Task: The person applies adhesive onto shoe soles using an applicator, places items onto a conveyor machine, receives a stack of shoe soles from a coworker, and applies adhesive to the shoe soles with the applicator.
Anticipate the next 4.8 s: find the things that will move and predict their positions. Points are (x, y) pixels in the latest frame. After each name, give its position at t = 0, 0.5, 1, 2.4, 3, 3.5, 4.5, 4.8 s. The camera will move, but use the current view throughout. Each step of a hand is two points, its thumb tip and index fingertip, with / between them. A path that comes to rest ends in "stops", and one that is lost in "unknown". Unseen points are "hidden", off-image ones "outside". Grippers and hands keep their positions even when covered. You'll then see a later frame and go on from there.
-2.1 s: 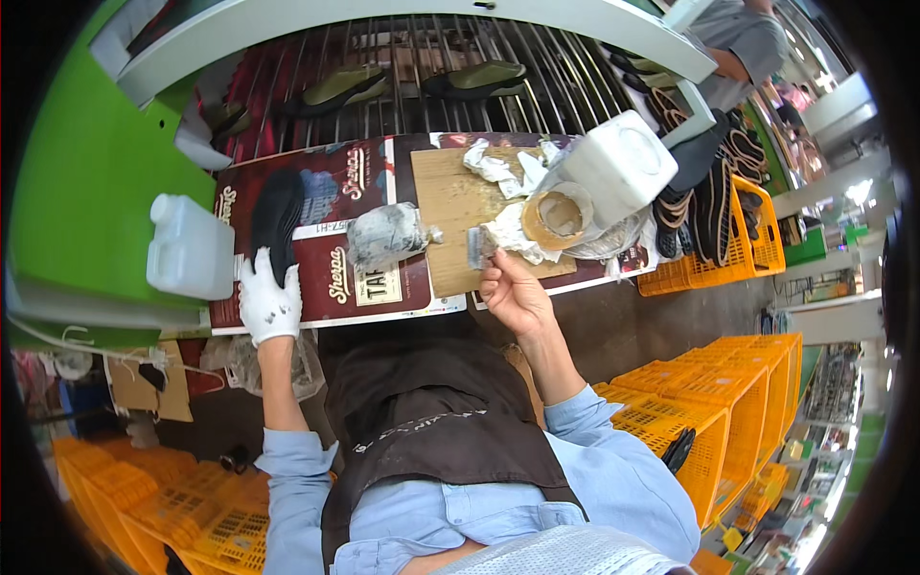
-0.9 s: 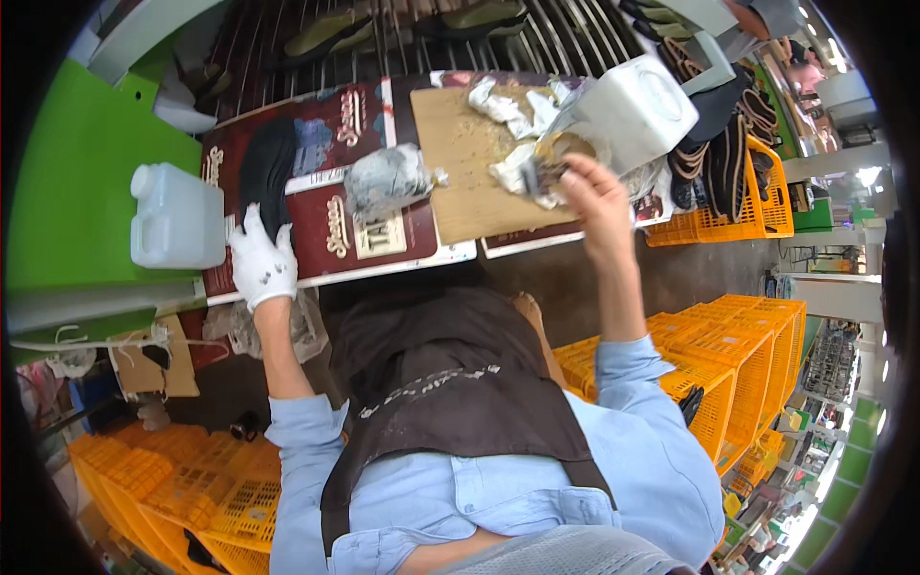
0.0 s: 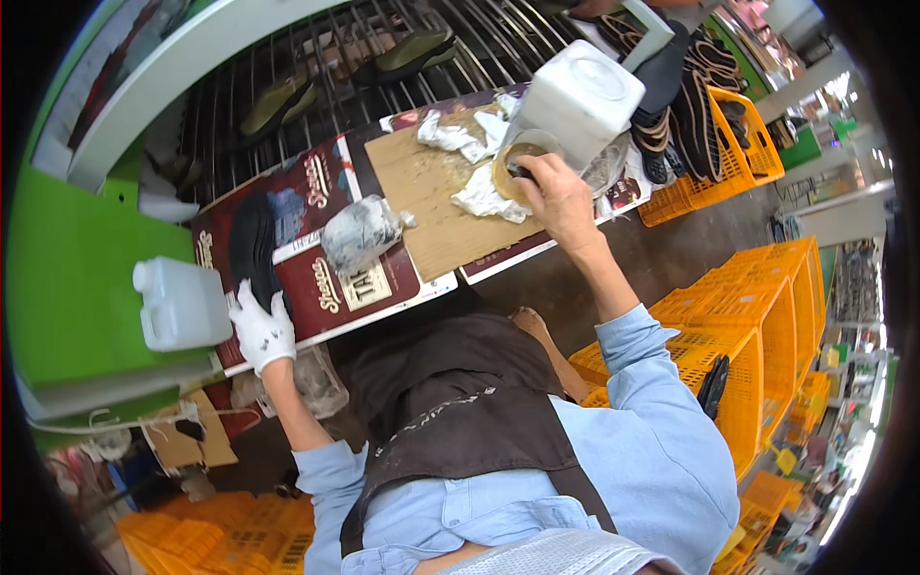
small adhesive brush: (517, 167) (521, 166) (520, 161) (538, 160) (524, 143) (359, 197) (392, 197) (381, 193)
black shoe sole: (252, 247) (252, 247) (252, 247) (251, 253) (350, 253) (383, 263) stops
left hand: (275, 295)/(244, 279) (275, 294)/(243, 281) (276, 291)/(244, 282) (225, 283)/(231, 276) (380, 314)/(374, 290) (415, 325)/(412, 294) (414, 330)/(411, 295) (411, 333)/(408, 300)
right hand: (525, 179)/(525, 162) (521, 180)/(524, 162) (523, 173)/(527, 155) (552, 166)/(557, 148) (541, 155)/(537, 150) (386, 199)/(374, 184) (401, 171)/(400, 164) (391, 159)/(388, 153)

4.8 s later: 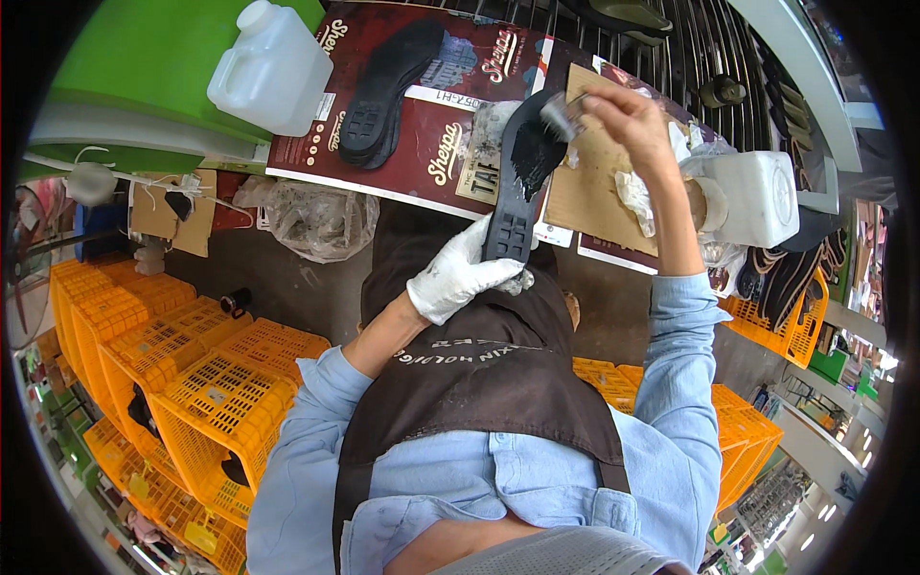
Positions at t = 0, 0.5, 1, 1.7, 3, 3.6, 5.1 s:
small adhesive brush: (562, 115) (577, 77) (554, 64) (495, 148) (488, 124) (537, 231) (533, 284)
black shoe sole: (525, 178) (521, 180) (513, 181) (500, 193) (501, 180) (497, 177) (536, 178)
left hand: (519, 264)/(528, 229) (499, 260)/(513, 224) (486, 254)/(502, 221) (481, 250)/(496, 216) (482, 264)/(490, 215) (484, 258)/(498, 209) (463, 192)/(544, 200)
right hand: (598, 98)/(594, 90) (590, 67)/(586, 58) (564, 59)/(555, 49) (500, 109)/(489, 97) (495, 110)/(480, 97) (564, 218)/(554, 194) (555, 302)/(556, 285)

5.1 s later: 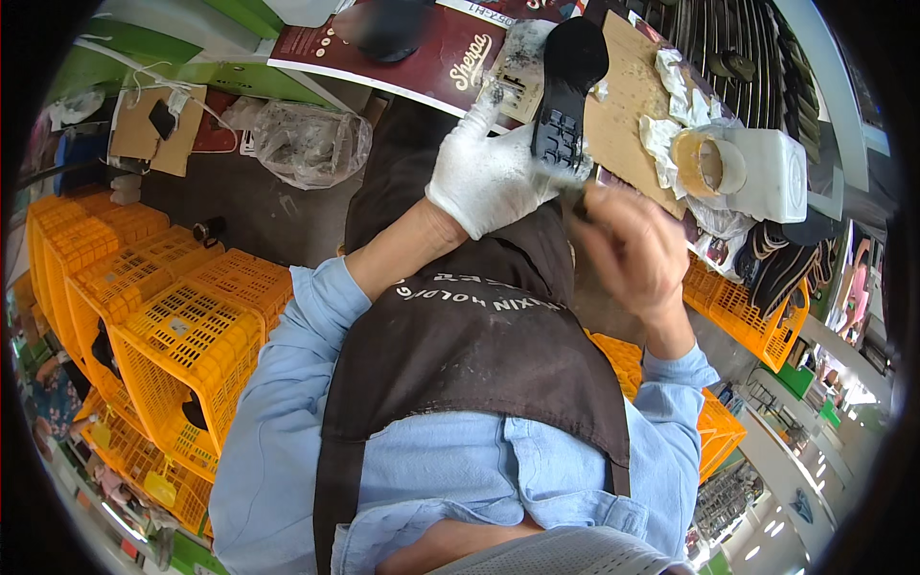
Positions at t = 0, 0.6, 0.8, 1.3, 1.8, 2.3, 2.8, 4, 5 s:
small adhesive brush: (566, 187) (565, 148) (552, 201) (577, 115) (627, 84) (594, 40) (658, 19) (708, 158) (708, 168)
black shoe sole: (566, 95) (571, 95) (571, 98) (568, 97) (568, 100) (558, 99) (547, 94) (558, 56) outside
left hand: (493, 88)/(579, 111) (480, 82)/(587, 122) (482, 84)/(587, 126) (491, 92)/(583, 121) (520, 114)/(576, 127) (516, 130)/(559, 135) (488, 116)/(532, 118) (517, 148)/(523, 103) (325, 5)/(367, 12)
right hand: (585, 214)/(596, 187) (582, 196)/(587, 171) (574, 220)/(575, 199) (611, 115)/(614, 99) (639, 87)/(649, 78) (626, 28)/(626, 20) (674, 21)/(683, 12) (707, 168)/(720, 157) (755, 219)/(772, 214)

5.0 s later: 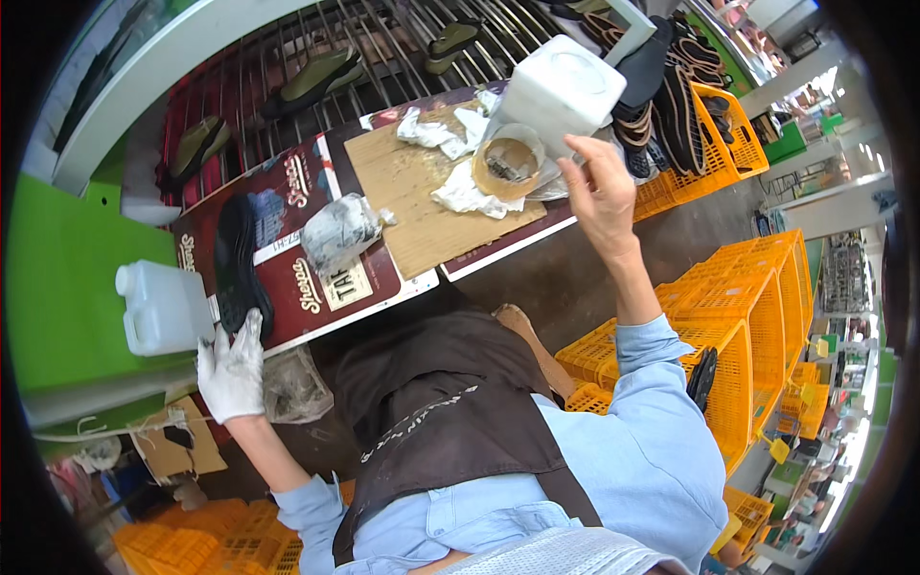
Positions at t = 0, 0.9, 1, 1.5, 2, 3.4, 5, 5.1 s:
black shoe sole: (237, 263) (237, 270) (237, 270) (237, 270) (237, 270) (237, 270) (266, 310) (265, 312)
stack of black shoe soles: (244, 273) (244, 273) (244, 273) (244, 273) (244, 273) (244, 273) (273, 319) (273, 322)
black shoe sole: hidden (637, 78) (644, 76) (513, 170) (473, 213) (390, 247) (287, 258) (287, 258)
left hand: (201, 338)/(227, 313) (243, 392)/(258, 374) (247, 393)/(264, 376) (349, 275)/(376, 240) (465, 314)/(462, 271) (381, 332)/(369, 295) (235, 315)/(234, 301) (231, 317)/(255, 295)
right hand: (569, 161)/(575, 138) (626, 59)/(664, 51) (633, 55)/(674, 52) (565, 152)/(505, 117) (496, 274)/(475, 269) (389, 294)/(340, 299) (270, 283)/(281, 314) (272, 286)/(283, 316)

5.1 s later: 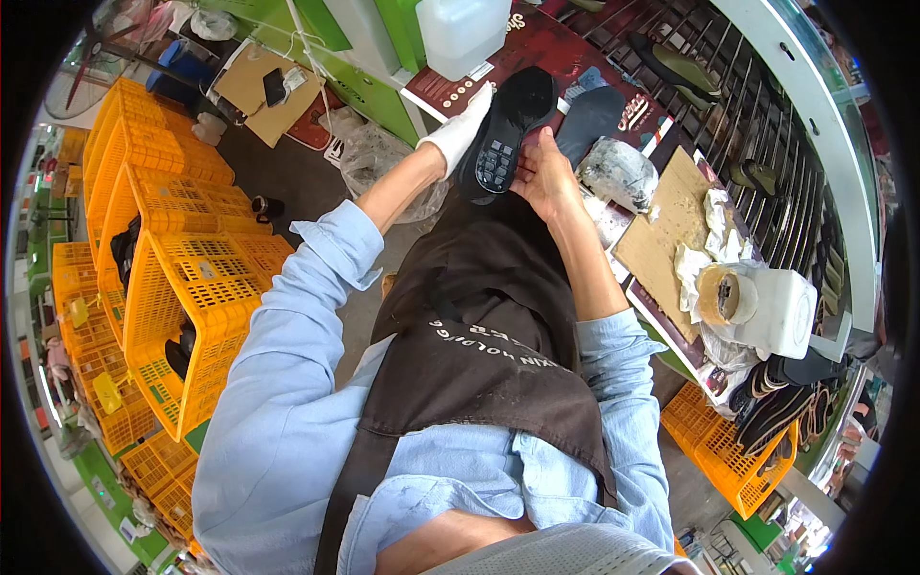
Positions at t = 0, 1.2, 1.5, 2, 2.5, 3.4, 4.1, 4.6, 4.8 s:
black shoe sole: (510, 126) (375, 173) (296, 146) (78, 80) hidden hidden hidden hidden hidden
stack of black shoe soles: (503, 138) (387, 179) (311, 150) (101, 83) hidden hidden hidden hidden hidden
left hand: (489, 93)/(524, 112) (322, 181)/(395, 158) (231, 194)/(310, 118) unknown
right hand: (544, 126)/(508, 146) (426, 183)/(418, 197) (360, 157)/(372, 151) (412, 37)/(388, 90) (439, 88)/(436, 124) (309, 70)/(318, 98) (300, 70)/(295, 101) (342, 99)/(350, 119) (401, 94)/(401, 117)

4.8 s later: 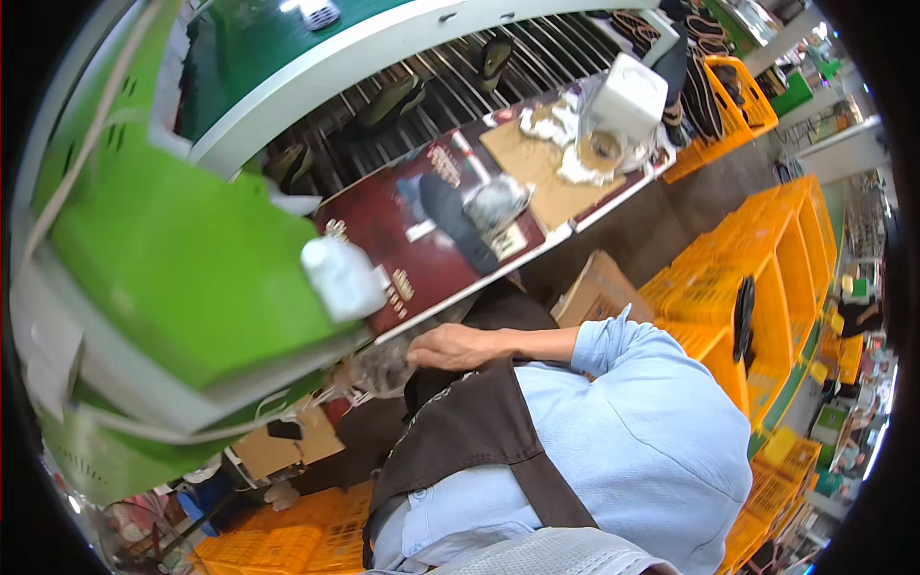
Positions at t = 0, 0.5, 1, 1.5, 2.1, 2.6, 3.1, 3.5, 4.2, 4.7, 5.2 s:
small adhesive brush: (604, 148) (604, 148) (598, 146) (593, 145) (602, 142) (595, 143) (595, 132) (558, 138) (510, 204) (510, 146) (513, 180)
black shoe sole: (456, 221) (456, 221) (447, 223) (441, 222) (428, 233) (457, 225) (508, 213) (515, 218) stops
left hand: (308, 449)/(309, 445) (459, 347)/(451, 351) (493, 256)/(450, 248) (471, 256)/(431, 246) (450, 247)/(447, 254) (481, 248)/(485, 243) (541, 246)/(537, 240) (548, 249)/(539, 236) (559, 252)/(543, 232) (556, 257)/(539, 235) (556, 261)/(540, 237)
right hand: (412, 358)/(418, 358) (536, 244)/(524, 245) (590, 160)/(587, 147) (598, 147)/(600, 135) (610, 143)/(609, 131) (602, 142)/(602, 131) (610, 135)/(605, 129) (571, 133)/(560, 131) (515, 185)/(508, 179) (513, 133)/(510, 124) (517, 159)/(511, 155)

